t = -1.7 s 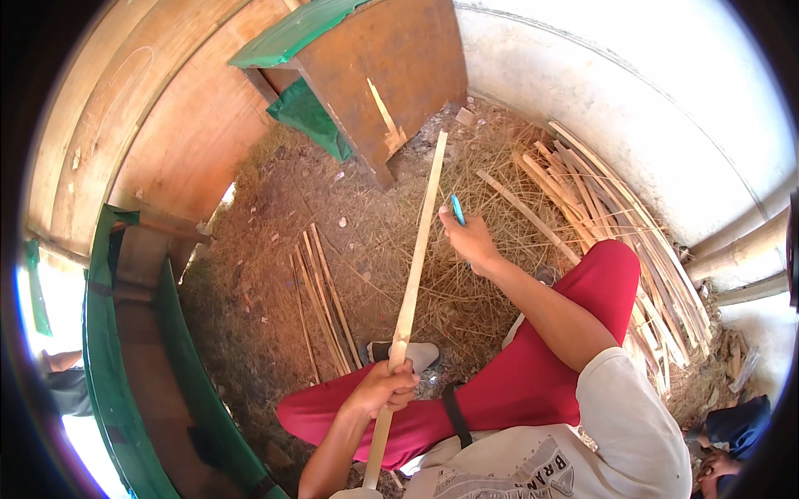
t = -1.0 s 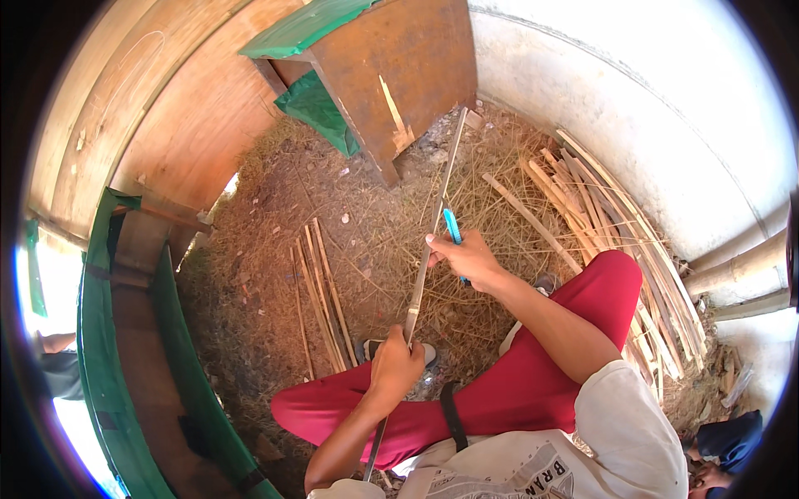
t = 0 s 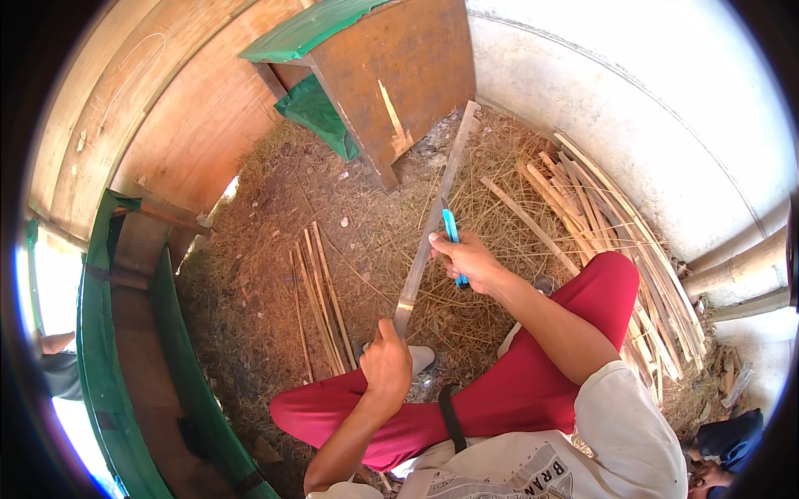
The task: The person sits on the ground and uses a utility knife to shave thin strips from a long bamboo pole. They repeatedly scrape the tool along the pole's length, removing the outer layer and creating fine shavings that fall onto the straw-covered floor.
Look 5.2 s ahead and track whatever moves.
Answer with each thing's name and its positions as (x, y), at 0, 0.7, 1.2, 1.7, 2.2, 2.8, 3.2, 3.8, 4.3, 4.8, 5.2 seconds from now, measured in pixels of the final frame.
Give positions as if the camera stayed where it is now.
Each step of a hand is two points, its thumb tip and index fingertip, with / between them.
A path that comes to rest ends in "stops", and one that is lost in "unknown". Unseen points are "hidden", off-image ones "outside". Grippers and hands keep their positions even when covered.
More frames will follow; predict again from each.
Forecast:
long flat bamboo strip: (409, 293) (418, 285) (422, 278) (417, 277) (415, 270) (426, 261) (435, 253) (416, 263) (417, 302) (412, 346) (428, 371)
blue utility knife: (453, 237) (468, 229) (470, 225) (462, 230) (457, 235) (460, 232) (470, 227) (446, 259) (448, 259) (453, 256) (497, 233)
left hand: (402, 339)/(389, 330) (402, 361)/(376, 342) (399, 363)/(386, 353) (402, 357)/(395, 351) (399, 354)/(383, 350) (406, 342)/(394, 337) (409, 337)/(393, 330) (404, 333)/(393, 348) (410, 362)/(405, 373) (410, 396)/(404, 411) (383, 463)/(381, 476)
right hand: (432, 235)/(431, 249) (446, 224)/(447, 238) (448, 218)/(448, 235) (437, 233)/(435, 240) (438, 239)/(442, 249) (432, 237)/(440, 247) (440, 229)/(449, 241) (450, 265)/(457, 264) (456, 265)/(460, 265) (464, 254)/(469, 256) (505, 240)/(506, 239)

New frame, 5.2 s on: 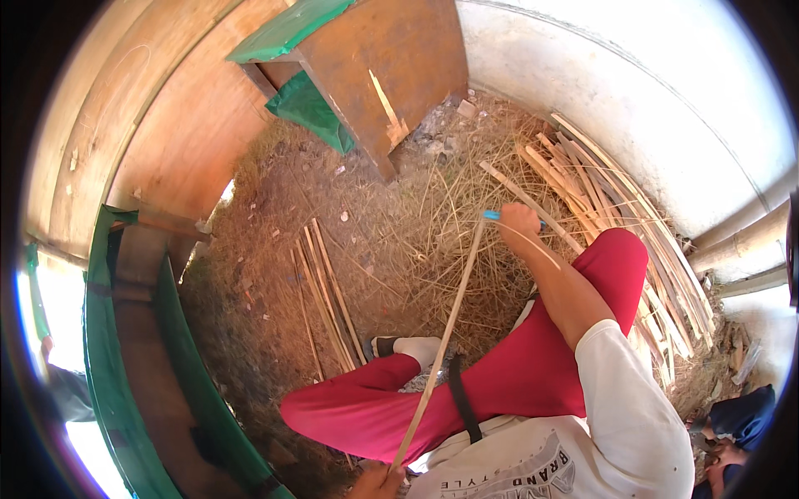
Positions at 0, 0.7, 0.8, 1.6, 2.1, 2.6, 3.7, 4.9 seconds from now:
long flat bamboo strip: (438, 362) (409, 283) (422, 274) (418, 272) (422, 318) (431, 361) (410, 253) (492, 121)
blue utility knife: (499, 217) (452, 221) (456, 223) (453, 247) (459, 245) (496, 218) (478, 221) (521, 157)
left hand: (398, 459)/(397, 473) (388, 360)/(405, 387) (396, 349)/(416, 375) (400, 336)/(411, 356) (408, 368)/(415, 390) (398, 443)/(399, 462) (353, 282)/(352, 290) (288, 395)/(290, 397)
right hand: (508, 224)/(509, 223) (431, 214)/(435, 240) (431, 222)/(432, 237) (461, 251)/(469, 250) (468, 244)/(473, 247) (504, 219)/(507, 222) (476, 236)/(470, 211) (492, 149)/(491, 144)

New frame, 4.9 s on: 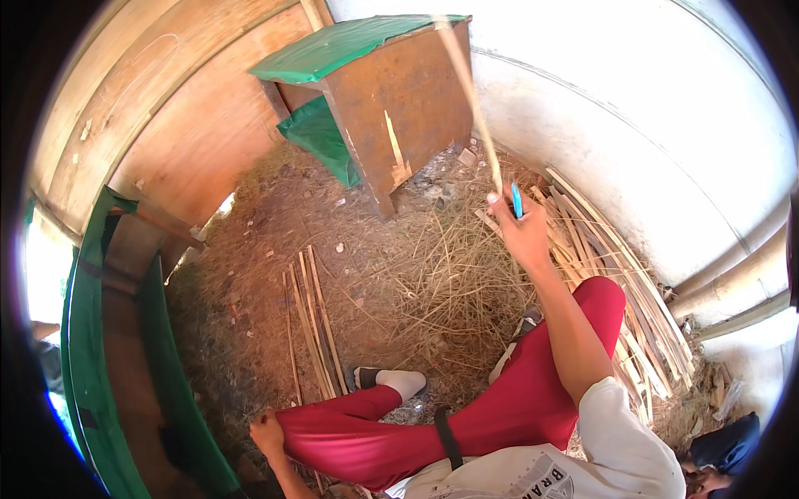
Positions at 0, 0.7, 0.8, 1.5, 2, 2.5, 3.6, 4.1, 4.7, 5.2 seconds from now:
long flat bamboo strip: (494, 168) (492, 192) (487, 194) (478, 205) (478, 204) (474, 207) (506, 151) (491, 195) (402, 254) (407, 308)
blue utility knife: (517, 203) (502, 211) (495, 213) (487, 222) (488, 222) (478, 227) (543, 179) (514, 203) (474, 231) (432, 284)
left hand: (267, 409)/(269, 412) (382, 325)/(360, 300) (402, 312)/(380, 287) (400, 307)/(388, 292) (399, 308)/(389, 298) (386, 305)/(384, 309) (326, 293)/(313, 281) (416, 282)/(404, 267) (352, 343)/(352, 354) (384, 398)/(384, 405)
right hand: (492, 194)/(491, 189) (478, 203)/(462, 199) (473, 206)/(456, 202) (457, 218)/(447, 224) (459, 220)/(447, 228) (453, 227)/(440, 228) (491, 165)/(504, 154) (481, 180)/(475, 188) (459, 228)/(472, 240) (446, 286)/(452, 288)

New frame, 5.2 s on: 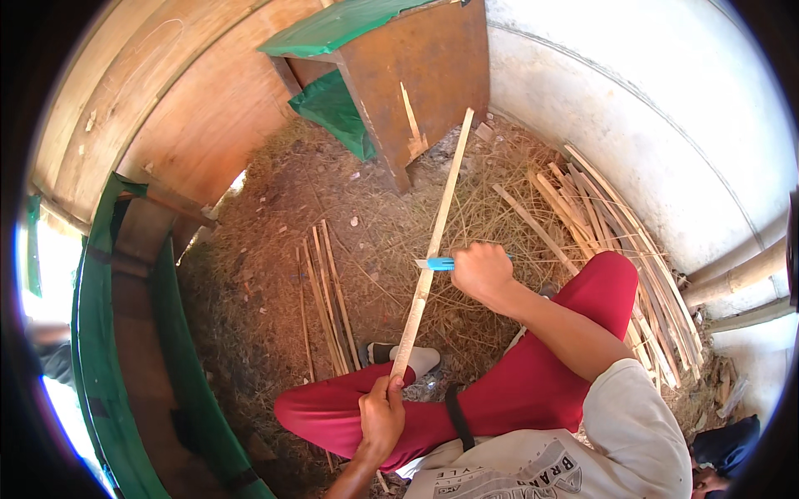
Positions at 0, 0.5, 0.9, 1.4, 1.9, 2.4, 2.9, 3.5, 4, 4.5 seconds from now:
long flat bamboo strip: (423, 287) (432, 322) (434, 358) (423, 392) (379, 375) (415, 303) (421, 293) (426, 317) (429, 354) (404, 396)
blue utility knife: (449, 263) (466, 259) (489, 240) (507, 239) (510, 235) (459, 264) (456, 265) (459, 265) (487, 240) (494, 243)
left hand: (399, 379)/(398, 386) (404, 405)/(409, 418) (398, 448)/(399, 450) (372, 480)/(370, 476) (376, 474)/(369, 479) (396, 382)/(405, 399) (407, 374)/(418, 391) (410, 392)/(420, 408) (397, 441)/(402, 454) (359, 485)/(354, 490)
right hand: (463, 266)/(469, 267) (473, 260)/(479, 264) (495, 242)/(498, 243) (512, 241)/(514, 243) (513, 239)/(518, 240) (464, 270)/(472, 268) (467, 270)/(473, 270) (468, 263)/(473, 265) (495, 241)/(498, 244) (502, 244)/(506, 248)

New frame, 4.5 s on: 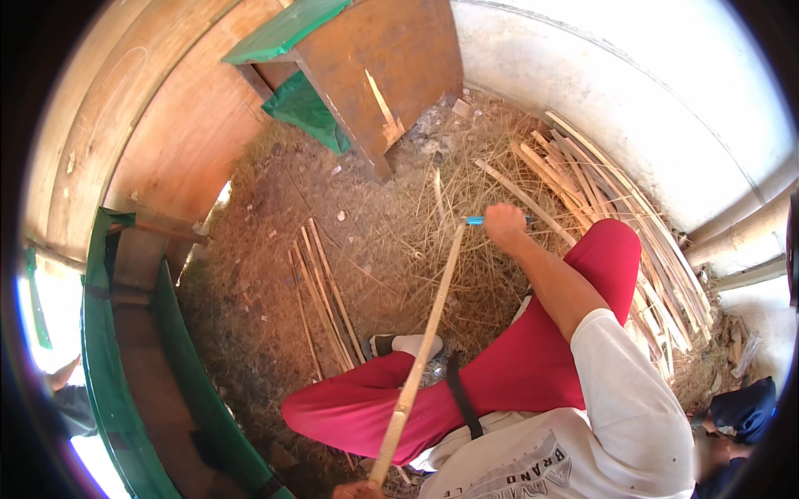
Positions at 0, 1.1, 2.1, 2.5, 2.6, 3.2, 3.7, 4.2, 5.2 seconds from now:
long flat bamboo strip: (411, 387) (392, 276) (420, 234) (404, 244) (398, 249) (379, 208) (447, 117) (441, 141) (438, 225)
blue utility knife: (483, 221) (460, 191) (481, 184) (478, 186) (470, 194) (452, 196) (462, 175) (465, 175) (451, 262)
left hand: (376, 482)/(373, 487) (379, 365)/(385, 377) (373, 325)/(354, 315) (349, 319)/(338, 319) (333, 316)/(328, 317) (325, 282)/(273, 271) (442, 263)/(425, 251) (404, 282)/(415, 292) (423, 332)/(427, 341)
right hand: (492, 221)/(496, 224) (439, 206)/(452, 220) (450, 190)/(447, 195) (450, 201)/(461, 201) (452, 204)/(462, 191) (429, 227)/(442, 214) (428, 181)/(429, 186) (431, 194)/(443, 192) (463, 262)/(471, 263)

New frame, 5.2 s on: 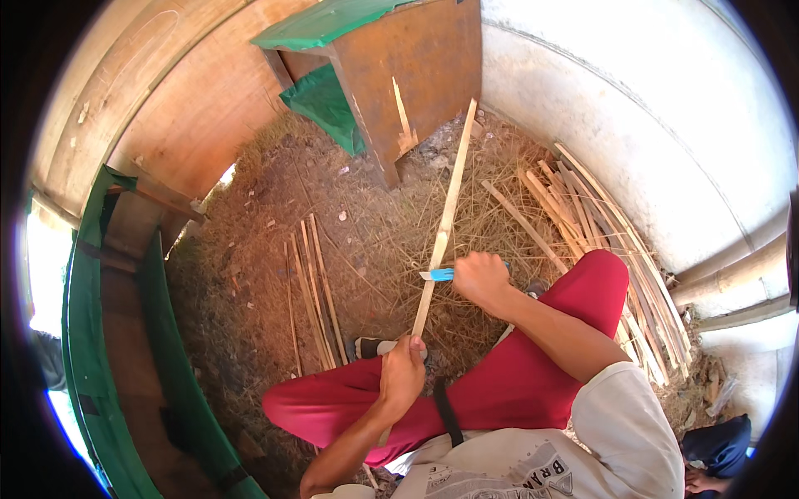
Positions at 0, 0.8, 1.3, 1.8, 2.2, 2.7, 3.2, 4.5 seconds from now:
long flat bamboo strip: (443, 237) (440, 254) (438, 245) (425, 240) (432, 236) (440, 253) (439, 234) (448, 246)
blue utility knife: (449, 274) (454, 274) (449, 267) (443, 270) (449, 276) (458, 266) (456, 257) (462, 284)
right hand: (462, 276)/(469, 278) (463, 274)/(468, 274) (463, 273)/(468, 269) (447, 278)/(454, 275) (460, 285)/(466, 282) (468, 263)/(472, 266) (466, 262)/(468, 260) (468, 289)/(477, 289)

